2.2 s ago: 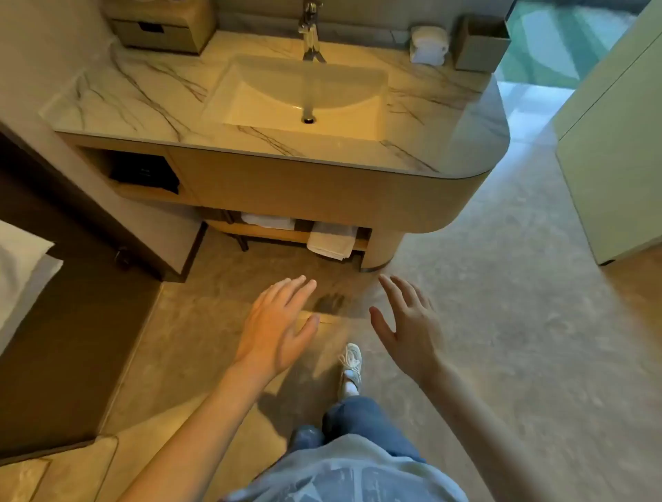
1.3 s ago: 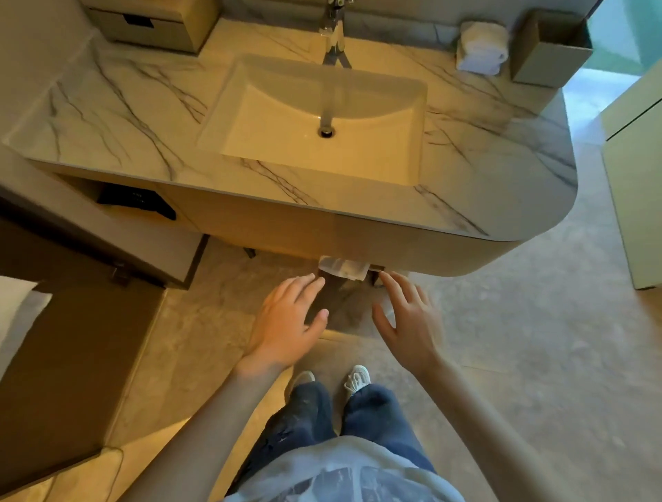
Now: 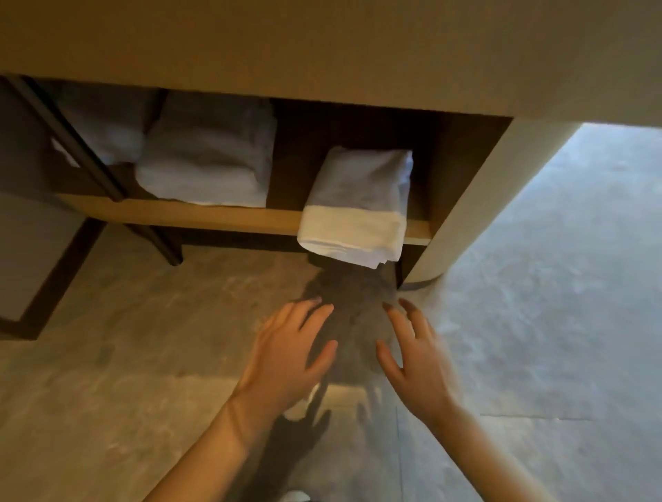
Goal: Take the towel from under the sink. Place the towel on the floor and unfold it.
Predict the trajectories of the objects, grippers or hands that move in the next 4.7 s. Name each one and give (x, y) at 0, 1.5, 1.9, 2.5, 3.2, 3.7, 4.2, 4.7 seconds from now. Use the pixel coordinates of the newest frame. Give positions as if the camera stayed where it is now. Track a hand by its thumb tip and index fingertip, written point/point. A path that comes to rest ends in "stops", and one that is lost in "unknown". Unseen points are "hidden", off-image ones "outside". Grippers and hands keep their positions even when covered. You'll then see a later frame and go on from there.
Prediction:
white towel: (357, 207) (356, 263) (352, 267) (369, 299) hidden hidden hidden hidden
left hand: (332, 340)/(328, 310) (333, 287)/(326, 240) (327, 288)/(321, 247) (330, 354)/(310, 274) unknown
right hand: (377, 339)/(385, 304) (375, 287)/(382, 259) (369, 291)/(374, 264) (400, 325)/(402, 281) unknown

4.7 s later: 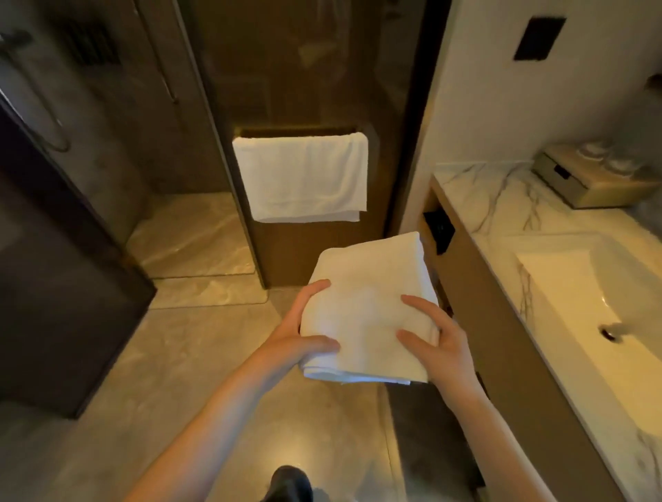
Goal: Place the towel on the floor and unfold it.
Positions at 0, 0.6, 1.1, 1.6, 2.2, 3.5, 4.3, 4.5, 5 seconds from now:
white towel: (369, 309) (168, 361) outside (95, 346) (195, 343) (243, 364) (253, 368) stops
left hand: (341, 347)/(329, 282) (126, 417)/(126, 340) outside (54, 388)/(67, 332) (172, 360)/(177, 331) (242, 366)/(242, 351) (251, 373)/(251, 358) stops
right hand: (400, 330)/(403, 301) (211, 369)/(204, 337) (42, 422)/(36, 385) (125, 357)/(123, 329) (211, 353)/(212, 335) (247, 363)/(251, 349) (256, 370)/(260, 356) (263, 360)/(274, 346) (264, 368)/(273, 352)

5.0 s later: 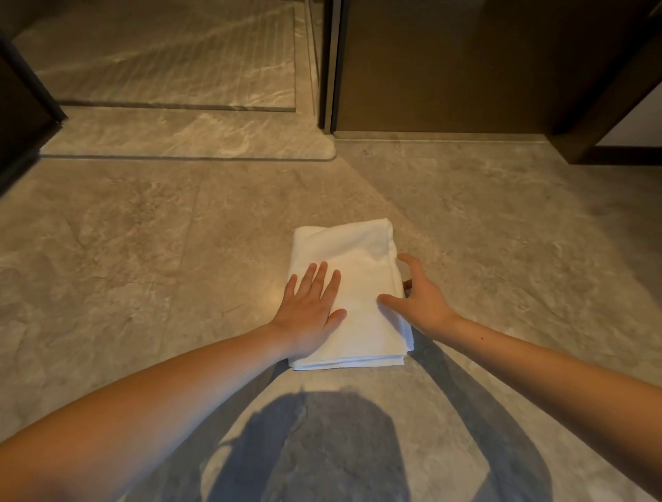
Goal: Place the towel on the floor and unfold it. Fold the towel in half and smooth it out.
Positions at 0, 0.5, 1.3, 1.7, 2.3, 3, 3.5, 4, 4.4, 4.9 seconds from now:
white towel: (349, 295) (347, 298) (345, 299) (335, 298) (308, 299) (266, 308) (272, 307) (275, 315) stops
left hand: (342, 308)/(335, 270) (342, 312)/(334, 273) (341, 305)/(337, 269) (378, 244)/(382, 223) (272, 229)/(288, 199) (214, 267)/(214, 232) (243, 313)/(244, 280) (243, 320)/(244, 287) (240, 319)/(244, 286) (233, 351)/(241, 313)
right hand: (378, 295)/(397, 256) (370, 302)/(384, 267) (375, 323)/(372, 287) (361, 324)/(337, 289) (282, 309)/(258, 264) (247, 282)/(248, 249) (279, 304)/(280, 271) (282, 312)/(281, 278) (286, 307)/(285, 275) (299, 349)/(285, 314)

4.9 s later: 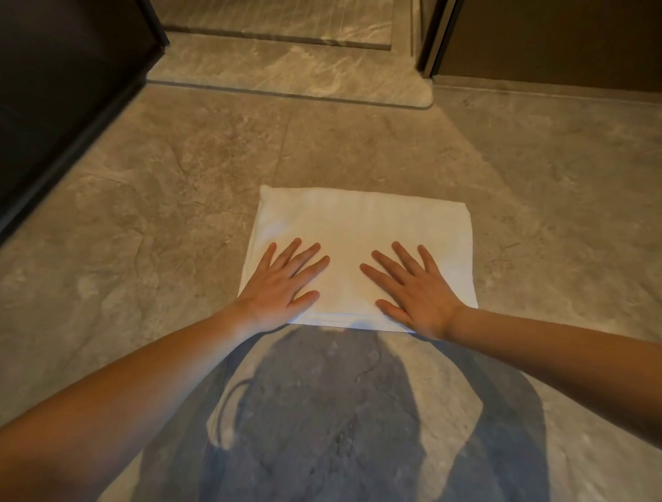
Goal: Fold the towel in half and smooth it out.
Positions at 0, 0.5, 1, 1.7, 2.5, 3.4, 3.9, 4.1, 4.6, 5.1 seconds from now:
white towel: (360, 260) (362, 258) (365, 257) (380, 267) (405, 260) (402, 264) (420, 246) (454, 211) outside outside
left hand: (317, 289)/(325, 255) (324, 270)/(337, 239) (343, 274)/(339, 236) (351, 288)/(363, 254) (390, 299)/(405, 263) (446, 254)/(458, 238) (422, 227)/(441, 195) (404, 177)/(427, 139) outside outside
right hand: (379, 299)/(367, 263) (383, 278)/(383, 242) (410, 270)/(397, 233) (410, 284)/(410, 245) (454, 299)/(471, 300) (454, 320)/(436, 293) (458, 304)/(428, 268) (457, 275)/(412, 231) (601, 114)/(464, 30) outside

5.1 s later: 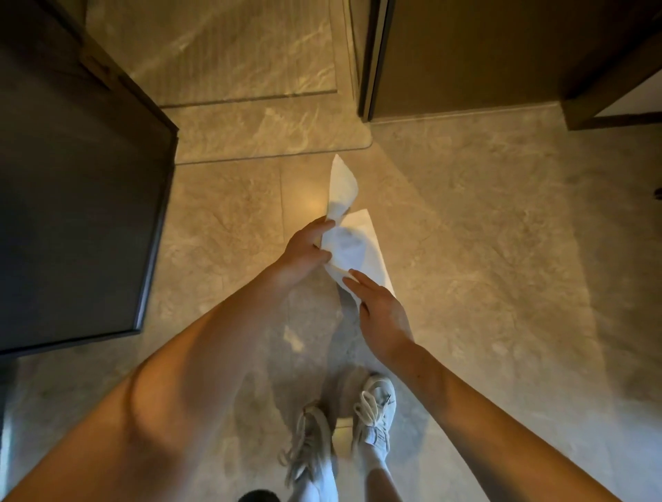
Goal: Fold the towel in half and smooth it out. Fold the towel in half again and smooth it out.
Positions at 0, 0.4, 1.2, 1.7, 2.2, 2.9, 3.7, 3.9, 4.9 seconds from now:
white towel: (354, 245) (307, 238) (260, 283) (268, 284) (266, 284) (271, 251) (282, 260) (276, 257) (246, 254)
left hand: (326, 257)/(332, 223) (283, 253)/(293, 218) (205, 283)/(215, 259) (194, 296)/(201, 276) (238, 304)/(236, 280) (249, 265)/(246, 244) (244, 259)/(252, 243) (242, 264)/(246, 246) (198, 274)/(194, 268)
right hand: (367, 300)/(344, 275) (316, 305)/(300, 276) (224, 326)/(209, 301) (209, 322)/(202, 310) (249, 304)/(256, 283) (269, 263)/(269, 245) (271, 271)/(278, 251) (268, 273)/(272, 251) (243, 282)/(240, 266)

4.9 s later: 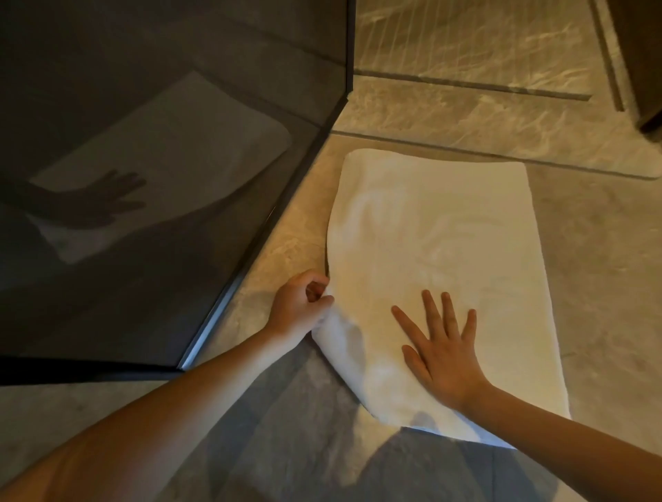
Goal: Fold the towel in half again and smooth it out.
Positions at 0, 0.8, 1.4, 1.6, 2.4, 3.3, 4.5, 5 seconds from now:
white towel: (437, 290) (462, 326) (457, 325) (458, 324) (460, 323) (563, 382) (548, 380) (572, 390)
left hand: (331, 297)/(331, 286) (403, 327)/(409, 310) (431, 342)/(438, 314) (447, 341)/(446, 310) (458, 352)/(490, 322) outside outside (627, 448)/(627, 419)
right hand: (407, 342)/(403, 308) (393, 278)/(393, 240) (460, 290)/(441, 253) (463, 290)/(439, 254) (498, 292)/(475, 248) outside outside outside

